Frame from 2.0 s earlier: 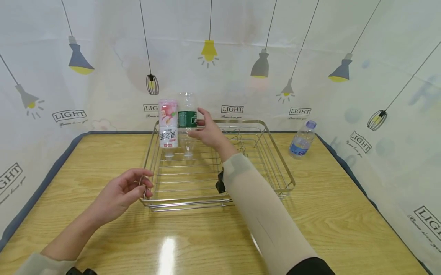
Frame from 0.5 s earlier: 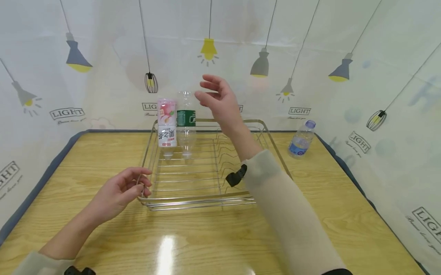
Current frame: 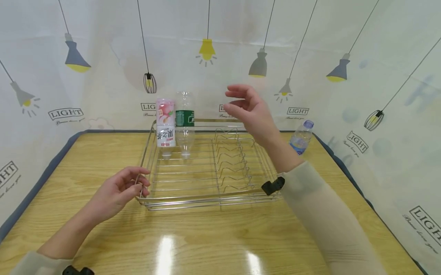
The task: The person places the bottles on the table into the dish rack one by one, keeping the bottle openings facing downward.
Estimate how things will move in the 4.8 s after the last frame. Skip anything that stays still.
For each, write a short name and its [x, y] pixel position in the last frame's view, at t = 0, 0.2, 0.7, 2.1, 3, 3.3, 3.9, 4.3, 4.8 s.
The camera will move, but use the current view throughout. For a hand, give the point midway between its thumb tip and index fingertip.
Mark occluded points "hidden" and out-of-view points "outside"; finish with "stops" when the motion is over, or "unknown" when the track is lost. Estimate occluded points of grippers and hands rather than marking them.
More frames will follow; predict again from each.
small clear bottle with blue label: [300, 138] [300, 138] [300, 138] [300, 138] [300, 135] [299, 127] [286, 118] [257, 132] [231, 148]
left hand: [151, 178] [151, 178] [151, 177] [151, 177] [150, 176] [147, 176] [150, 159] [183, 150] [215, 139]
right hand: [227, 100] [243, 108] [285, 117] [305, 132] [301, 130] [300, 122] [286, 113] [259, 127] [233, 141]

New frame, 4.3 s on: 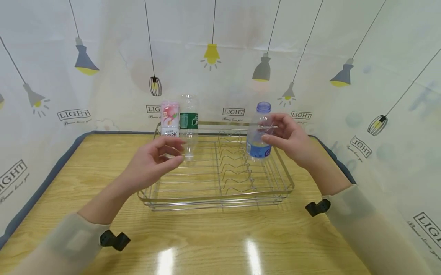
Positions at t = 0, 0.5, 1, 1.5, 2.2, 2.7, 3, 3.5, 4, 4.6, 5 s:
small clear bottle with blue label: [260, 134] [234, 149] [226, 155] [217, 151] [214, 151] [217, 155] [213, 158] [212, 155] [208, 150] [213, 151] [214, 151]
left hand: [187, 152] [219, 141] [221, 146] [206, 146] [202, 149] [211, 155] [215, 158] [210, 155] [206, 148] [210, 148] [211, 148]
right hand: [262, 130] [236, 143] [227, 150] [234, 149] [236, 148] [235, 147] [231, 148] [234, 142] [230, 143] [220, 141] [218, 142]

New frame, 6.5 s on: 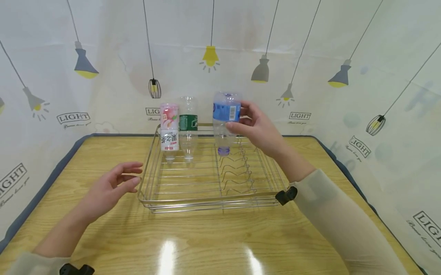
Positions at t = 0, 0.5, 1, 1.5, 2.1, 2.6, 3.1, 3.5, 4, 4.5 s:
small clear bottle with blue label: [225, 123] [215, 108] [204, 104] [191, 106] [198, 116] [207, 123] [208, 128] [207, 130] stops
left hand: [146, 170] [152, 175] [156, 177] stops
right hand: [230, 116] [220, 102] [209, 98] [197, 100] [204, 108] [212, 113] [213, 117] [212, 119] [210, 121] [209, 121]

